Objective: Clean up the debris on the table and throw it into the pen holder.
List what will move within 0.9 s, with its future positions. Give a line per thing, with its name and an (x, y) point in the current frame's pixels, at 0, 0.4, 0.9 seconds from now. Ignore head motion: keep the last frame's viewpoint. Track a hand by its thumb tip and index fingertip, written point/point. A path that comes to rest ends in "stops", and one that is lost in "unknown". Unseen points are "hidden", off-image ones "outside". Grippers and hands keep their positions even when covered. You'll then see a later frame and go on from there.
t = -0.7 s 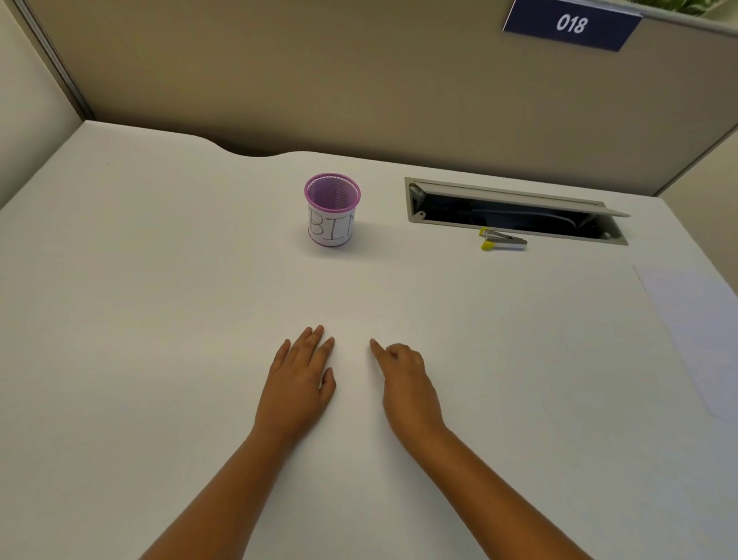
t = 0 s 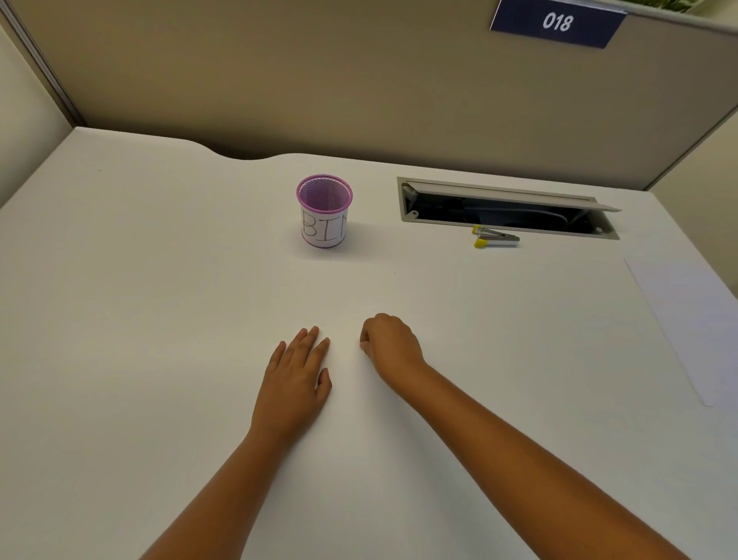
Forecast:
right hand: (381, 344)/(375, 353) (379, 339)/(373, 346) (369, 328)/(373, 324)

